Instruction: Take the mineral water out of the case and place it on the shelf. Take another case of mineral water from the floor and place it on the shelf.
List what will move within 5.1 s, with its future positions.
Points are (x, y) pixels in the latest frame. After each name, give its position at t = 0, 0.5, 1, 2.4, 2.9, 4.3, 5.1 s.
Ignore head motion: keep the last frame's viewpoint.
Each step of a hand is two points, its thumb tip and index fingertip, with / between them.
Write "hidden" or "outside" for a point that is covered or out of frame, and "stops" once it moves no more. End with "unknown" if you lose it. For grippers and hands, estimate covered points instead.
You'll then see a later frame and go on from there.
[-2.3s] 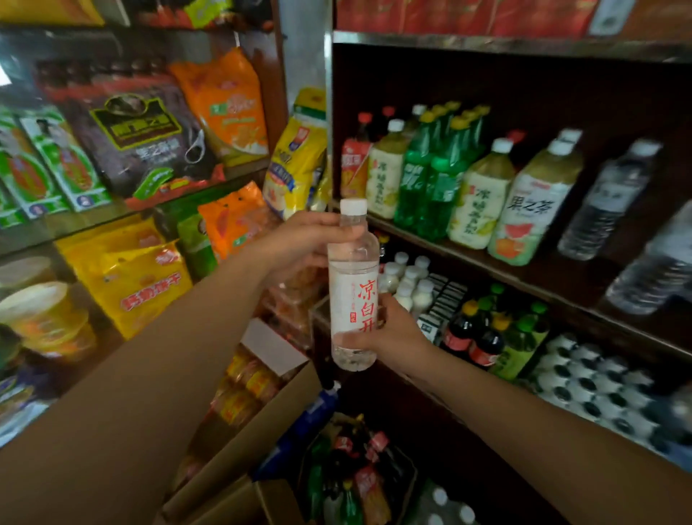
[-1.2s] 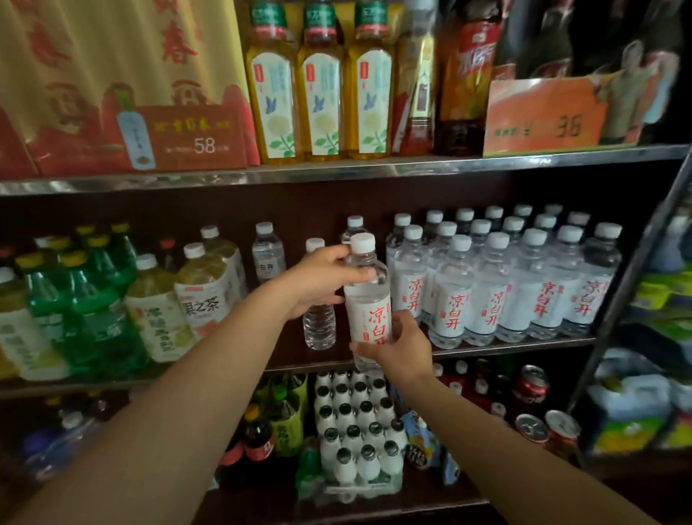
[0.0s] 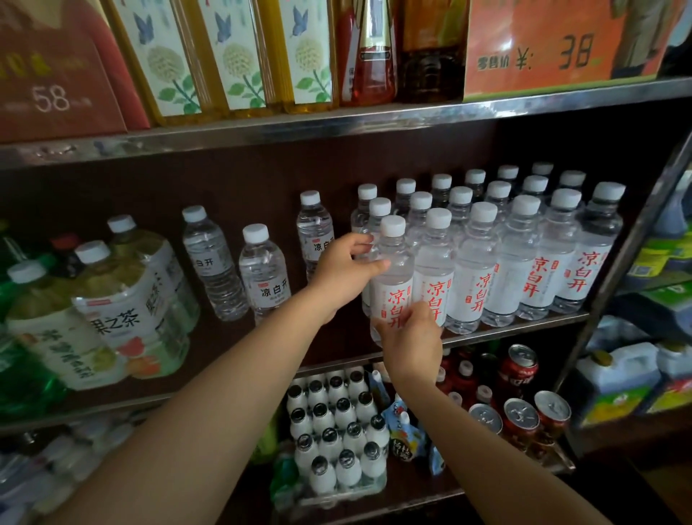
water bottle with black lettering: hidden hidden outside outside outside outside (272, 476)
left hand: (388, 261)/(374, 240) (331, 326)/(323, 309) outside/(263, 508) outside outside outside (299, 465)/(279, 378)
right hand: (378, 318)/(402, 319) (358, 347)/(377, 335) (313, 521)/(345, 481) outside outside outside outside/(321, 497)

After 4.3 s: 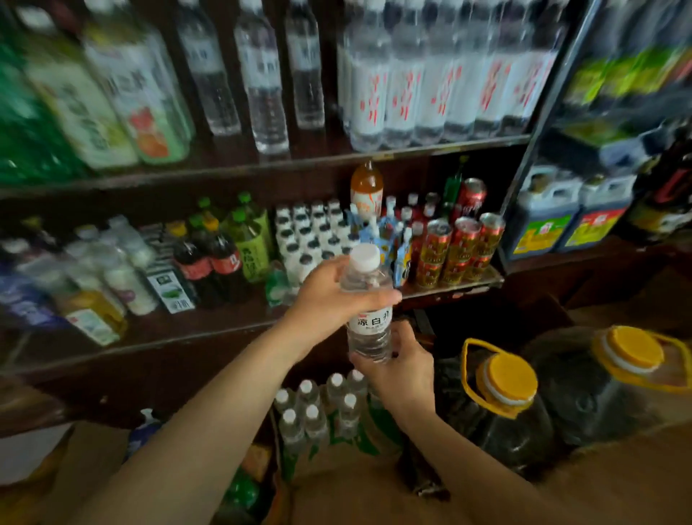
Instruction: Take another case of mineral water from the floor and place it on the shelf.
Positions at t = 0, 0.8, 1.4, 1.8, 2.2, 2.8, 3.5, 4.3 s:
water bottle with black lettering: (369, 305) (294, 90) (327, 83) (329, 83) (327, 76) (329, 69) (325, 68) (322, 69)
left hand: (396, 298)/(382, 270) (309, 27)/(291, 10) (343, 44)/(334, 26) (345, 37)/(331, 26) (341, 33)/(327, 19) (341, 25)/(320, 13) (321, 27)/outside (321, 46)/(318, 25)
right hand: (353, 354)/(378, 339) (281, 162)/(317, 142) (314, 124)/(338, 118) (326, 120)/(332, 120) (328, 112)/(327, 120) (328, 111)/(332, 111) (305, 107)/(316, 111) (311, 106)/(322, 101)

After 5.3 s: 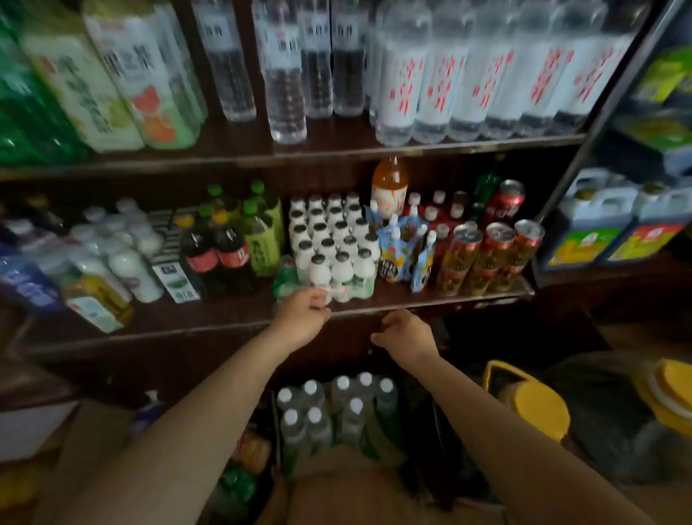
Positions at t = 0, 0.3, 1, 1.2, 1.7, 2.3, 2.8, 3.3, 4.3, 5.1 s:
water bottle with black lettering: (386, 398) (386, 398) (387, 398) (388, 396) (395, 391) (381, 276) (349, 115) (353, 67) (354, 45) (351, 24)
left hand: (328, 308)/(326, 293) (354, 387)/(348, 369) (390, 410)/(400, 376) (386, 405)/(399, 377) (395, 402)/(406, 370) (386, 277)/(405, 233) (360, 62)/(352, 25) (359, 3)/outside (370, 0)/outside (371, 2)/outside
right hand: (372, 332)/(384, 322) (382, 403)/(392, 396) (376, 418)/(400, 396) (377, 413)/(392, 398) (386, 407)/(398, 393) (365, 322)/(389, 287) (321, 178)/(359, 153) (333, 117)/(362, 96) (339, 111)/(338, 92) (317, 95)/(348, 74)

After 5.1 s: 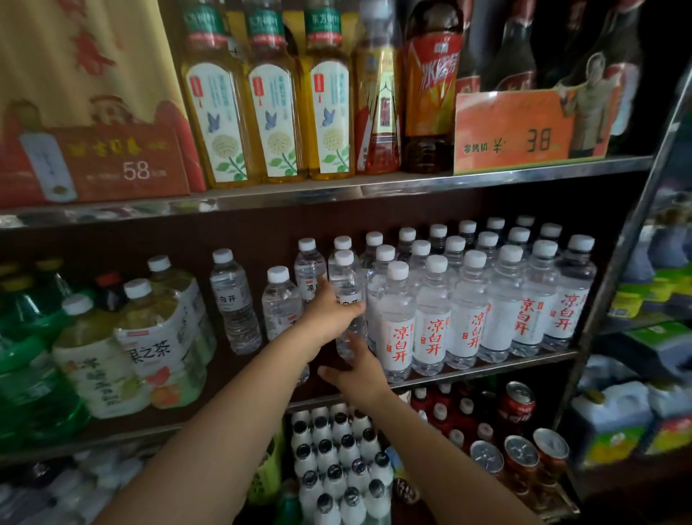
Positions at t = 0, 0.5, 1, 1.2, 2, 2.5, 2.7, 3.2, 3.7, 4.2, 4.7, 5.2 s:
water bottle with black lettering: (347, 303) (346, 281) stops
water bottle with black lettering: outside outside outside outside outside outside outside outside outside (370, 475) (353, 372) (359, 341)
left hand: (364, 301)/(326, 274) (314, 381)/(310, 350) outside/(302, 516) outside outside outside outside outside outside outside/(379, 474) (364, 375)/(355, 333) (369, 322)/(358, 294)
right hand: (320, 367)/(347, 331) (321, 417)/(351, 359) outside/(351, 508) outside outside outside outside outside outside outside/(374, 521) (331, 433)/(355, 395) (346, 377)/(371, 353)

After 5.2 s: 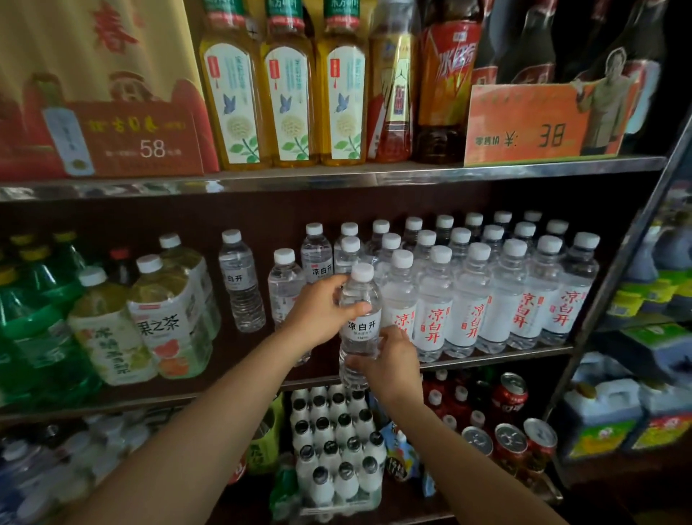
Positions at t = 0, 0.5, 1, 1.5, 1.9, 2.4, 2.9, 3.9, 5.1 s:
water bottle with black lettering: (360, 326) (359, 313) (358, 314) (363, 301) stops
left hand: (372, 307)/(363, 279) (372, 291)/(352, 265) (362, 296)/(341, 270) (338, 328)/(322, 304) (296, 446)/(288, 411) outside outside outside outside/(399, 506)
right hand: (347, 358)/(372, 336) (356, 339)/(372, 334) (363, 341)/(369, 337) (354, 364)/(369, 348) (332, 450)/(357, 421) outside outside outside outside/(385, 507)

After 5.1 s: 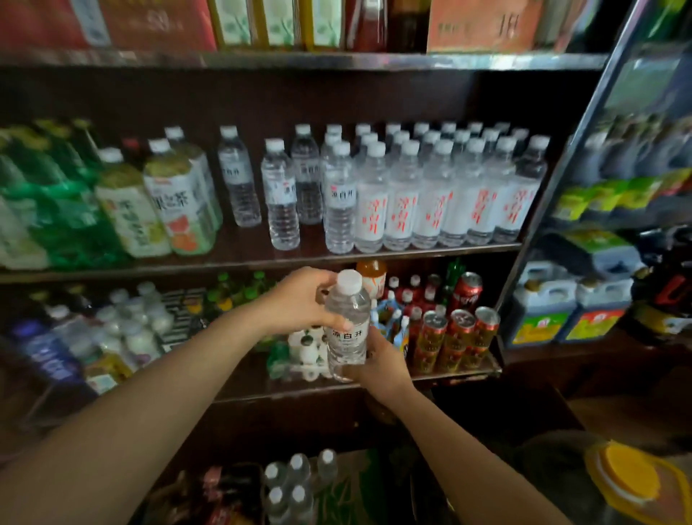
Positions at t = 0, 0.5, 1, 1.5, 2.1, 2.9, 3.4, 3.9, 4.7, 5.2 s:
water bottle with black lettering: (347, 326) (320, 243) (301, 214) (301, 199) (307, 182) (306, 183) (306, 183) (306, 183) hidden hidden
water bottle with black lettering: (327, 468) (327, 468) (327, 468) (327, 468) (327, 468) (327, 468) (327, 468) (327, 468) (328, 463) (328, 454)
left hand: (353, 333)/(354, 301) (325, 232)/(329, 196) (308, 203)/(308, 178) (302, 171)/(318, 140) (308, 149)/(317, 137) (291, 126)/(294, 115) (255, 155)/(260, 150) (282, 354)/(285, 351) (328, 474)/(334, 434) (326, 469)/(331, 454)
right hand: (333, 367)/(350, 329) (313, 296)/(325, 266) (299, 256)/(312, 238) (294, 237)/(314, 219) (306, 223)/(299, 221) (310, 225)/(302, 210) (322, 229)/(313, 220) (336, 352)/(332, 356) (329, 484)/(338, 463) (323, 476)/(332, 458)

